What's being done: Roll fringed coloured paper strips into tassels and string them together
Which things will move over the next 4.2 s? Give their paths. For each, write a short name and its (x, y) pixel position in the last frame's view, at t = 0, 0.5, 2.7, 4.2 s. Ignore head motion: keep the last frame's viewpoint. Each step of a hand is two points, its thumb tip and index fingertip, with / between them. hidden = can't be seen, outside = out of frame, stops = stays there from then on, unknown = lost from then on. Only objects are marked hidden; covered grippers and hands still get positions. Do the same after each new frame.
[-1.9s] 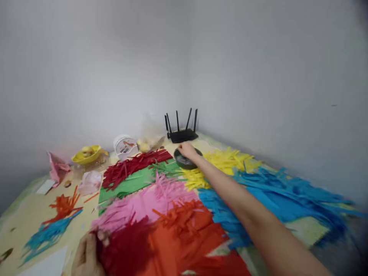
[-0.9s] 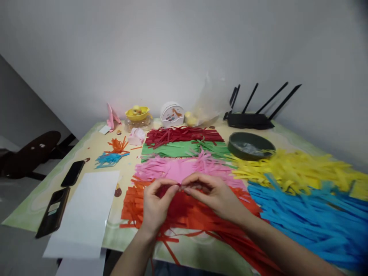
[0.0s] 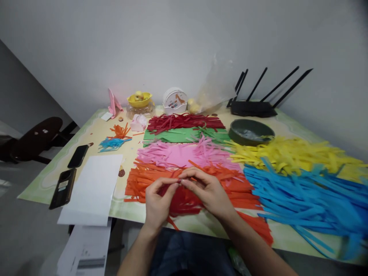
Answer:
dark red fringed paper tassel: (183, 199) (181, 196) (107, 139) (112, 141)
left hand: (178, 185)/(179, 183) (177, 186)/(180, 185) (123, 140)/(126, 140) (182, 166)/(182, 162)

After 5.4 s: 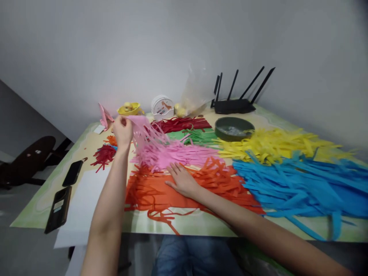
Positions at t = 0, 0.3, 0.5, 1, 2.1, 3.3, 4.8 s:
pink fringed paper strip: (141, 130) (89, 87) (143, 138) (168, 159) (170, 158) (175, 159) (170, 164)
left hand: (126, 120)/(129, 122) (81, 103)/(82, 102) (140, 147)/(141, 145) (153, 159)/(157, 158) (143, 159)/(152, 149) (147, 168)/(162, 149) (161, 180)/(165, 164)
right hand: (166, 182)/(168, 167) (166, 181)/(167, 168) (169, 171)/(167, 162) (181, 156)/(173, 156) (204, 151)/(181, 151) (198, 154)/(175, 144) (185, 169)/(189, 179)

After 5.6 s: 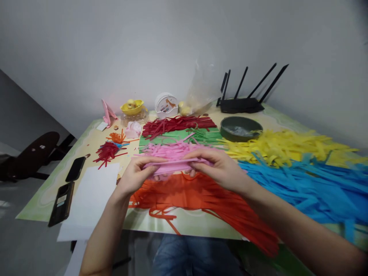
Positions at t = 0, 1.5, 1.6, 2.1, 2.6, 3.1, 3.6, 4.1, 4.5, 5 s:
pink fringed paper strip: (171, 165) (173, 172) (173, 171) (174, 176) (177, 177) (175, 178) (189, 181) (179, 180) (169, 157) (168, 168)
left hand: (161, 166)/(166, 165) (160, 176)/(164, 179) (159, 176)/(164, 179) (162, 181)/(165, 178) (170, 179)/(174, 180) (163, 184)/(169, 189) (170, 179)/(177, 179) (169, 171)/(174, 169) (164, 155)/(164, 152) (155, 149)/(156, 153)
right hand: (191, 164)/(185, 165) (190, 173)/(184, 176) (190, 173)/(184, 176) (195, 179)/(185, 180) (186, 178)/(179, 178) (193, 179)/(182, 183) (190, 186)/(178, 180) (177, 175)/(174, 175) (171, 155)/(167, 153) (225, 122)/(227, 120)

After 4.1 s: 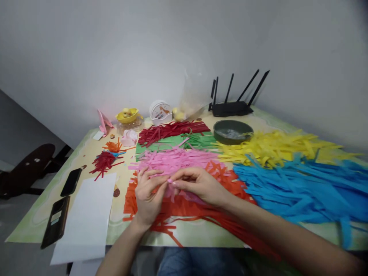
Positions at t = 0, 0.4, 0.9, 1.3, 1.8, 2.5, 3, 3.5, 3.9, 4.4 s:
pink fringed paper strip: (174, 190) (164, 167) (164, 177) (166, 180) (167, 181) (167, 187) (165, 187) (166, 192) stops
left hand: (165, 181)/(169, 179) (159, 165)/(159, 161) (150, 158)/(151, 163) (159, 161)/(155, 163) (162, 164)/(158, 165) (165, 169)/(164, 170) (162, 168)/(163, 168) (166, 171)/(166, 175) (163, 169)/(162, 177) (164, 168)/(163, 176)
right hand: (171, 186)/(169, 186) (165, 165)/(161, 163) (217, 127)/(219, 125) (223, 129)/(225, 127) (227, 125)/(229, 126) (176, 168)/(174, 168) (171, 171)/(168, 168) (169, 173)/(162, 170) stops

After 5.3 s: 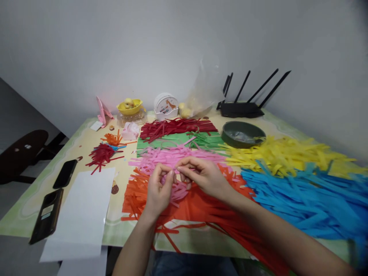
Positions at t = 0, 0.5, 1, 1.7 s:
pink fringed paper strip: (178, 190) (178, 193) (176, 193) (179, 205)
left hand: (174, 171)/(173, 177) (175, 171)/(174, 178) (178, 174)/(169, 173) (178, 183)/(169, 185)
right hand: (178, 169)/(178, 171) (177, 170)/(177, 171) (176, 173)/(176, 176) (183, 177)/(182, 181)

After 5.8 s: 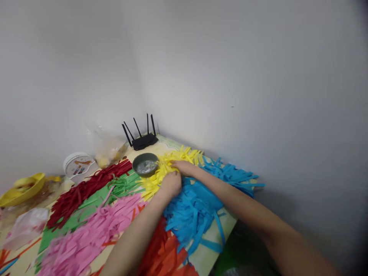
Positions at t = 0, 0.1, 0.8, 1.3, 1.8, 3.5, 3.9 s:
yellow fringed paper strip: (169, 167) (169, 167) (174, 166) (177, 161) (177, 160) hidden outside
left hand: (178, 181)/(178, 179) (175, 178)/(172, 178) (170, 179)/(166, 182) (181, 169)/(178, 169) (176, 168)/(177, 168) unknown

